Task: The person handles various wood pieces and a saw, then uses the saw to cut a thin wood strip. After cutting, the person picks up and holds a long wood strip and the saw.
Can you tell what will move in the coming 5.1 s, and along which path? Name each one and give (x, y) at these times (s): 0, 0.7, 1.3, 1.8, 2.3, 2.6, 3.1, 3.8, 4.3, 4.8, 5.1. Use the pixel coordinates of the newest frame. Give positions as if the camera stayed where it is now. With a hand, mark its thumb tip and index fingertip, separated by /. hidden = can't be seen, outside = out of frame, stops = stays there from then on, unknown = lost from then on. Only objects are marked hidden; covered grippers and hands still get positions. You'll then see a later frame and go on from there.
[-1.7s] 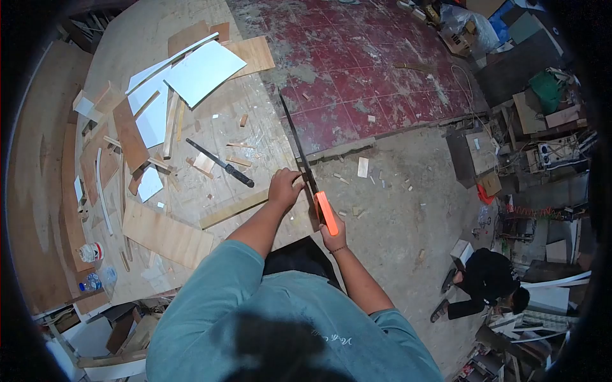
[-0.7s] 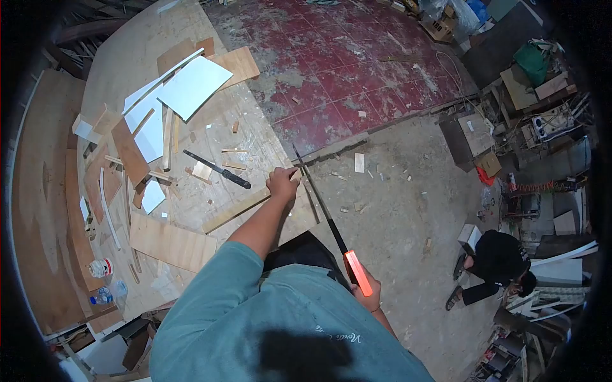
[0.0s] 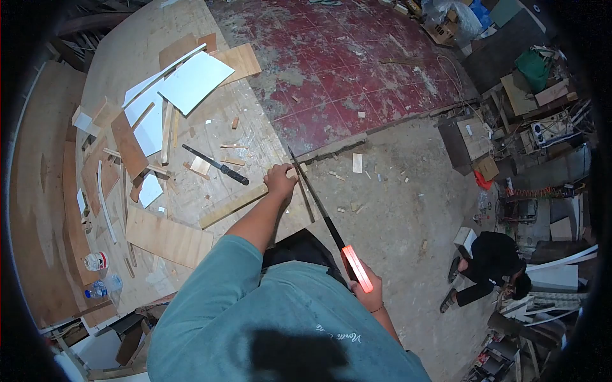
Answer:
hand saw with orange handle: (334, 231) (334, 232) (334, 229) (331, 219) (327, 209) (300, 164) (331, 173) (329, 222) stops
right hand: (353, 282)/(356, 260) (353, 283)/(357, 261) (352, 282)/(358, 256) (358, 275)/(359, 246) (356, 256)/(352, 231) (312, 187)/(310, 171) (345, 238)/(357, 214) (347, 276)/(353, 254) (348, 277)/(354, 255) stops

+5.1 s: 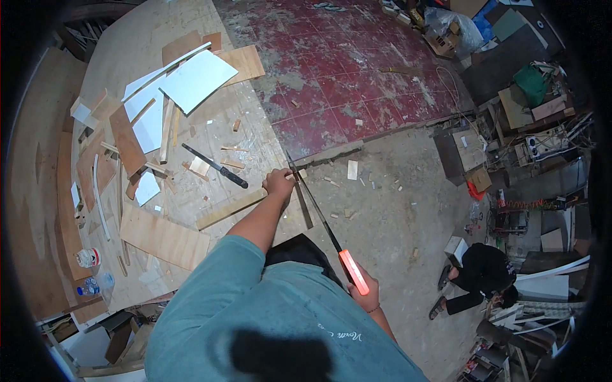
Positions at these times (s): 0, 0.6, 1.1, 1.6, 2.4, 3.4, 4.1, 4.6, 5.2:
hand saw with orange handle: (330, 232) (322, 232) (330, 232) (335, 221) (254, 152) (235, 123) stops
long wood strip: (251, 199) (251, 199) (250, 199) (252, 196) (235, 204) (249, 202) (205, 198) (155, 246) (190, 239)
left hand: (293, 180)/(291, 173) (289, 178)/(288, 173) (293, 179)/(291, 176) (296, 186)/(291, 174) (237, 230)/(222, 212) unknown
right hand: (348, 286)/(354, 263) (339, 290)/(343, 261) (342, 289)/(350, 266) (349, 280)/(355, 260) (283, 199)/(276, 174) (304, 172)/(306, 169) (264, 160)/(267, 155) (170, 244)/(180, 211) (265, 189)/(253, 180)

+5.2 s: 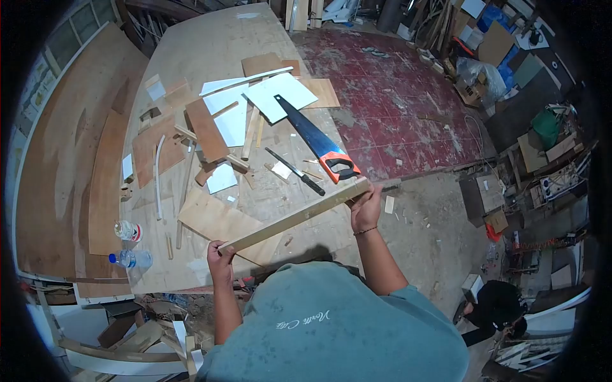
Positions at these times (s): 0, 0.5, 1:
long wood strip: (296, 218) (312, 208) (323, 204)
left hand: (231, 248)/(221, 244) (255, 248)/(247, 239) (266, 248)/(264, 238)
right hand: (374, 183)/(362, 177) (384, 168)/(366, 158) (367, 173)/(375, 158)

